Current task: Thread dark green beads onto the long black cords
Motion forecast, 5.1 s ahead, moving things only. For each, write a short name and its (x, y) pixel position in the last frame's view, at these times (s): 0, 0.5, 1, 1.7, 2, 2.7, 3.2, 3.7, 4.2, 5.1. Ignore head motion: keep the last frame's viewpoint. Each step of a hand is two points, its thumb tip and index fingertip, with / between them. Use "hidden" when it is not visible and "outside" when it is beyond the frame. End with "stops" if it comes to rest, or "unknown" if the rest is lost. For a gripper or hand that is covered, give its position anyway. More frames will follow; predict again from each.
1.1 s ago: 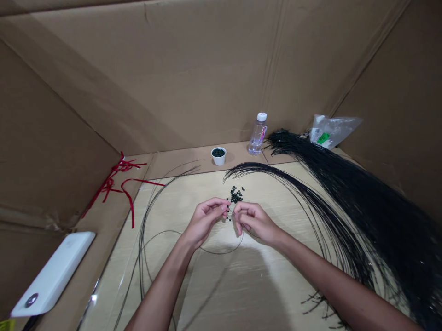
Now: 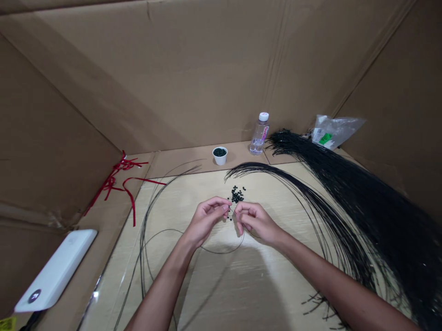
dark green bead: (230, 204) (230, 205) (230, 205) (231, 207) (233, 209) (233, 213) hidden hidden hidden hidden
left hand: (230, 207)/(230, 206) (231, 207)/(232, 206) (231, 208)/(232, 205) (232, 209)/(232, 206) (234, 211)/(233, 208) (235, 215)/(234, 211) (234, 218)/(233, 215) (234, 221)/(235, 217) (234, 217)/(233, 216) (235, 214)/(234, 212)
right hand: (239, 220)/(238, 221) (237, 220)/(237, 220) (239, 221)/(238, 220) (239, 220)/(239, 221) (238, 220)/(239, 220) (236, 220)/(237, 223) (234, 221)/(239, 225) (235, 223)/(239, 226) (233, 216)/(238, 221) (234, 212)/(240, 221)

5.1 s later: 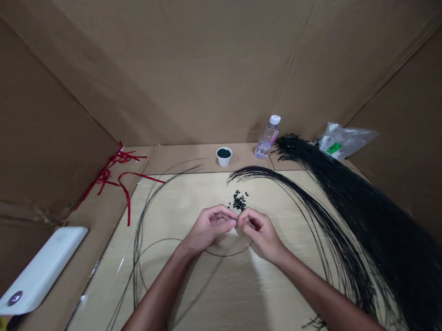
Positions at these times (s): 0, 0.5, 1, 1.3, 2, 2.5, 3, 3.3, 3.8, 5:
long black cord: (229, 256) (225, 258) (223, 260) (222, 258) (222, 259) (223, 262) stops
dark green bead: hidden hidden hidden hidden (233, 219) (246, 240) stops
dark green bead: hidden hidden hidden hidden hidden (225, 226) (224, 224) (223, 210) (229, 208) (230, 211)
left hand: (238, 223)/(237, 220) (237, 224)/(235, 219) (237, 217)/(234, 218) (235, 218)/(233, 218) (232, 215)/(229, 217) (224, 221)/(226, 222) (226, 225)/(231, 229) (224, 207)/(222, 207) (229, 210)/(229, 206) (232, 213)/(230, 209)
right hand: (237, 220)/(242, 229) (236, 218)/(238, 226) (233, 219)/(233, 228) (231, 219)/(231, 220) (237, 229)/(238, 231) stops

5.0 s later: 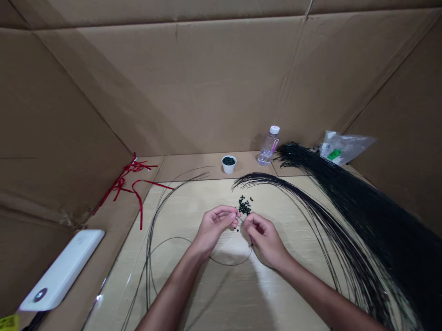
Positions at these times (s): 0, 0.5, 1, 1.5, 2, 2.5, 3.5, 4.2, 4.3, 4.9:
dark green bead: (237, 213) (240, 218) (240, 221) (243, 225) (242, 223) (240, 227) (250, 241) stops
dark green bead: hidden hidden hidden hidden hidden hidden (228, 224) (237, 213) (238, 213) (240, 216)
left hand: (238, 215)/(237, 213) (242, 221)/(240, 219) (243, 223)/(241, 222) (246, 227)/(244, 227) (246, 223)/(242, 226) (239, 215)/(236, 221) (228, 224)/(231, 223) (239, 214)/(238, 212) (240, 214)/(239, 213) (243, 218)/(243, 216)

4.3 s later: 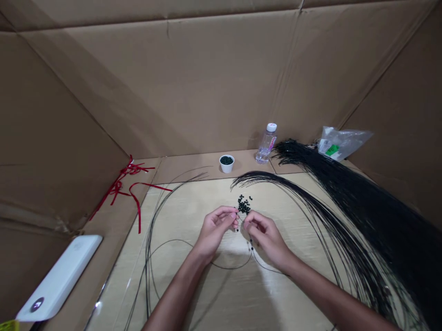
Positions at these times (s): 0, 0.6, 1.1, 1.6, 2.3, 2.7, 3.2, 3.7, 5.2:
dark green bead: (237, 213) (239, 216) (240, 220) (243, 222) (244, 223) (242, 224) (240, 225) (239, 226) hidden
left hand: (238, 214)/(238, 213) (242, 218)/(242, 216) (242, 221)/(242, 217) (244, 223)/(243, 221) (246, 224)/(245, 224) (245, 223)/(243, 226) (245, 223)/(239, 223) (237, 219)/(234, 220) (237, 215)/(234, 214)

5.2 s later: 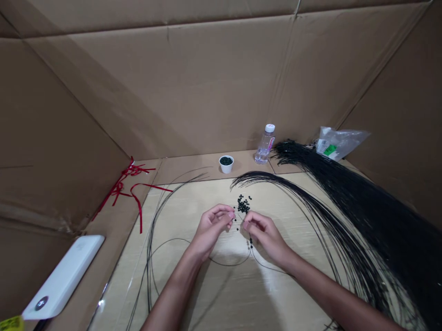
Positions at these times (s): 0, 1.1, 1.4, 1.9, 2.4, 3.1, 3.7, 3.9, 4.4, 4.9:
dark green bead: (233, 212) (237, 215) (238, 216) (240, 220) (242, 222) (241, 224) (241, 225) (240, 225) hidden hidden
left hand: (236, 214)/(234, 213) (239, 217)/(239, 215) (239, 217)/(239, 216) (243, 221)/(241, 221) (243, 224)/(243, 223) (243, 223)/(243, 223) (242, 223)/(240, 225) (241, 223)/(239, 224) (242, 222)/(239, 223) (241, 230)/(241, 231)

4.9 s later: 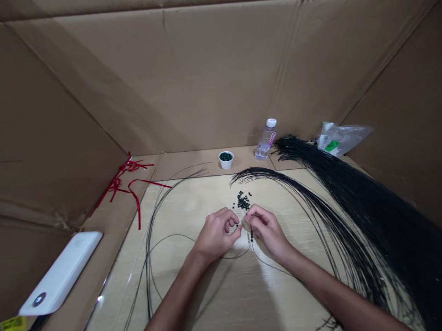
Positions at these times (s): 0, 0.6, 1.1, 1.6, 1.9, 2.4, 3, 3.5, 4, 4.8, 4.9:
long black cord: (233, 257) (232, 262) (233, 262) (233, 263) (233, 263) (233, 263) (234, 263) (233, 263) (234, 264) (230, 266) (230, 267)
dark green bead: (240, 225) (236, 210) (238, 210) (239, 211) (240, 212) (240, 213) (243, 218) (243, 218) (244, 220) hidden hidden
left hand: (240, 226)/(240, 227) (239, 211)/(236, 210) (240, 212)/(239, 210) (240, 213)/(239, 210) (242, 214)/(240, 212) (242, 214)/(240, 212) (245, 220)/(242, 215) (245, 219)/(242, 217) (245, 221)/(243, 218) (243, 224)/(240, 224) (244, 224)/(238, 224)
right hand: (244, 217)/(251, 224) (243, 220)/(248, 227) (244, 222)/(249, 229) (244, 222)/(249, 228) (244, 222)/(249, 229) (244, 222)/(250, 229) (241, 220)/(247, 229) (242, 220)/(248, 230) (241, 220)/(245, 230) (236, 226)/(239, 232) (236, 226)/(240, 230)

